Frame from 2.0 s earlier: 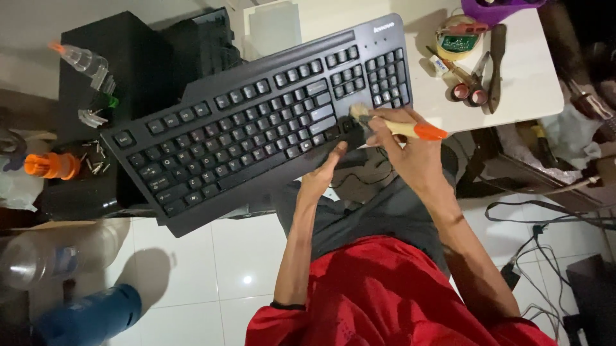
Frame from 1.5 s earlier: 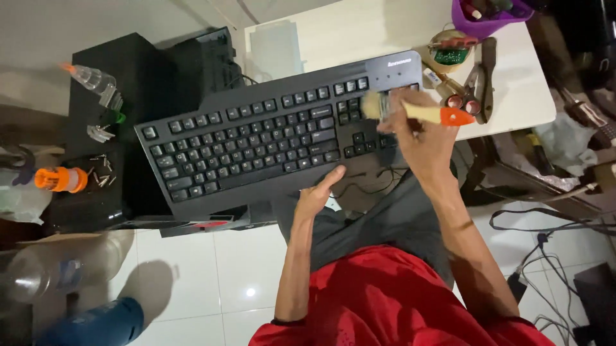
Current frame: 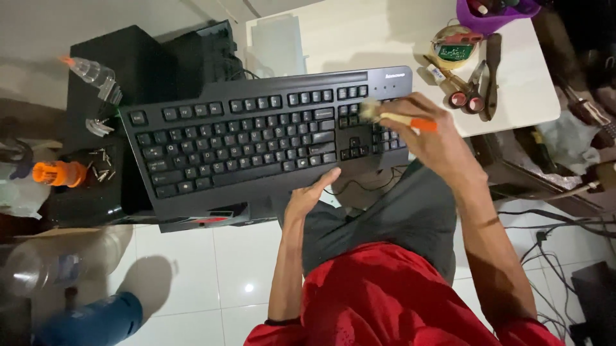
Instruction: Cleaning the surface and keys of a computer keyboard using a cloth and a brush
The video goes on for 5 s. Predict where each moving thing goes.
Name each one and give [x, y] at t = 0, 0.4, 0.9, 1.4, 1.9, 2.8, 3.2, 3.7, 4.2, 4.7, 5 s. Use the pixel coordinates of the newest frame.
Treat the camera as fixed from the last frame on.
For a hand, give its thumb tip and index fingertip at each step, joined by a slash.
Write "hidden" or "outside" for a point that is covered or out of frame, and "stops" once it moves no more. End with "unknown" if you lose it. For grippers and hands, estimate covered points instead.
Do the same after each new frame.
black Lenovo keyboard: [272, 141] [275, 142] [268, 135] [274, 139] [269, 140] [272, 117] [295, 96] [289, 93] [290, 92] [286, 87] [281, 86]
paintbrush with orange-tipped wooden handle: [398, 118] [390, 120] [405, 109] [389, 124] [385, 135] [433, 120] [425, 145] [454, 131] [393, 144] [384, 132] [383, 134]
left hand: [336, 186]/[334, 166] [339, 182]/[340, 170] [341, 183]/[340, 170] [340, 182]/[338, 165] [335, 181]/[338, 173] [303, 186]/[302, 169] [300, 150]/[293, 139] [321, 172]/[298, 150] [321, 169]/[299, 143] [316, 167]/[298, 145] [312, 165]/[295, 143]
right hand: [384, 124]/[375, 116] [371, 123]/[362, 114] [386, 114]/[381, 105] [363, 128]/[361, 119] [369, 140]/[360, 135] [409, 127]/[407, 120] [400, 146]/[399, 142] [437, 124]/[426, 144] [375, 141]/[372, 137] [362, 127]/[367, 125] [367, 131]/[367, 126]

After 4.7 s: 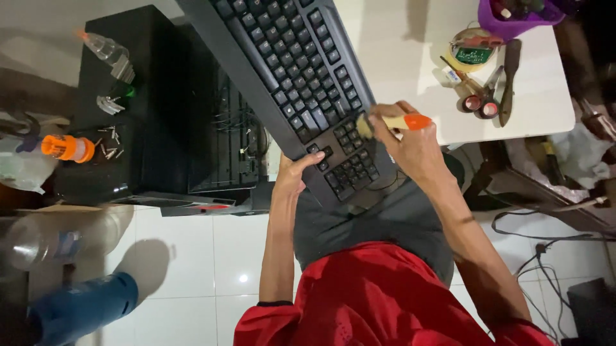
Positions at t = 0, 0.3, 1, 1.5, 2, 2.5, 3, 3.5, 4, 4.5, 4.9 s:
black Lenovo keyboard: [295, 73] [291, 71] [290, 69] [298, 71] [295, 71] [275, 70] [279, 69] [282, 69] stops
paintbrush with orange-tipped wooden handle: [393, 122] [391, 124] [383, 121] [383, 116] [387, 123] [403, 124] [386, 116] [391, 107] [381, 117] [393, 106] [385, 111]
left hand: [319, 156]/[303, 133] [316, 154]/[300, 131] [315, 153]/[294, 129] [322, 155]/[302, 131] [318, 155]/[301, 133] [310, 149]/[292, 130] [311, 151]/[295, 132] [316, 148]/[298, 126] [315, 148]/[299, 129] [315, 143]/[292, 125] [317, 151]/[296, 129]
right hand: [370, 116]/[375, 114] [375, 121]/[375, 116] [368, 118]/[367, 115] [364, 113]/[360, 105] [369, 120]/[371, 117] [388, 124]/[389, 129] [364, 113]/[364, 108] [362, 105]/[364, 99] [364, 116]/[366, 113] [369, 103]/[367, 96] [365, 104]/[362, 100]

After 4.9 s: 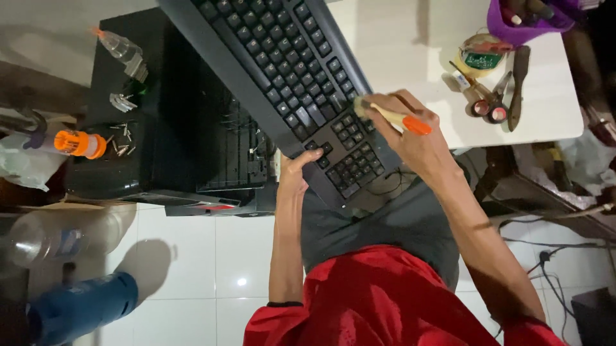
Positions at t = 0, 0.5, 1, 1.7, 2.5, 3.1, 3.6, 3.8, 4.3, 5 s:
black Lenovo keyboard: [293, 73] [285, 68] [283, 61] [290, 64] [293, 63] [288, 63] [285, 59] [287, 62] [288, 60] [281, 62]
paintbrush with orange-tipped wooden handle: [392, 116] [390, 119] [386, 144] [360, 165] [370, 149] [360, 165] [376, 154] [387, 150] [370, 166] [400, 156]
left hand: [321, 154]/[302, 132] [317, 147]/[300, 129] [314, 134]/[300, 119] [319, 132]/[296, 112] [326, 127]/[299, 106] [316, 127]/[298, 110] [318, 126]/[299, 110] [320, 130]/[304, 115] [315, 127]/[298, 113] [311, 123]/[293, 109]
right hand: [372, 109]/[368, 105] [372, 114]/[370, 110] [359, 139]/[362, 136] [347, 176]/[340, 169] [351, 149]/[350, 142] [341, 168]/[340, 160] [356, 156]/[354, 151] [368, 148]/[366, 143] [352, 164]/[357, 160] [374, 156]/[377, 148]

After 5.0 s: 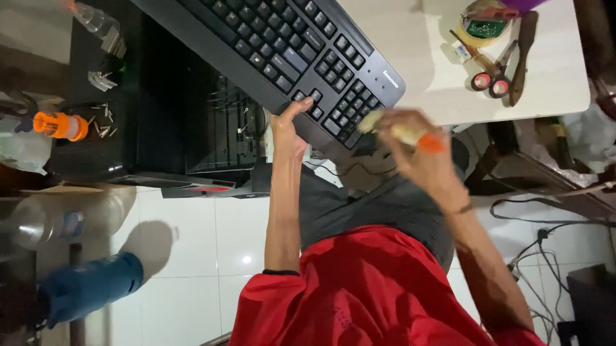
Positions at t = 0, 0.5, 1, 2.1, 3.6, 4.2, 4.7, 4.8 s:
black Lenovo keyboard: [275, 37] [277, 39] [279, 41] [323, 52] [359, 61] [347, 62] [343, 60] [341, 60]
paintbrush with orange-tipped wooden handle: [402, 134] [411, 120] [418, 126] [433, 150] [424, 162] [462, 169] [447, 173] [436, 173]
left hand: [308, 103]/[290, 88] [309, 105]/[293, 92] [307, 103]/[292, 90] [325, 113]/[313, 96] [352, 163]/[347, 141] [343, 165]/[341, 149] stops
right hand: [375, 134]/[377, 126] [386, 122]/[387, 118] [397, 127]/[398, 126] [428, 128]/[417, 144] [405, 148]/[412, 150] [477, 153]/[448, 157] [462, 160]/[435, 163] [450, 158]/[427, 163]

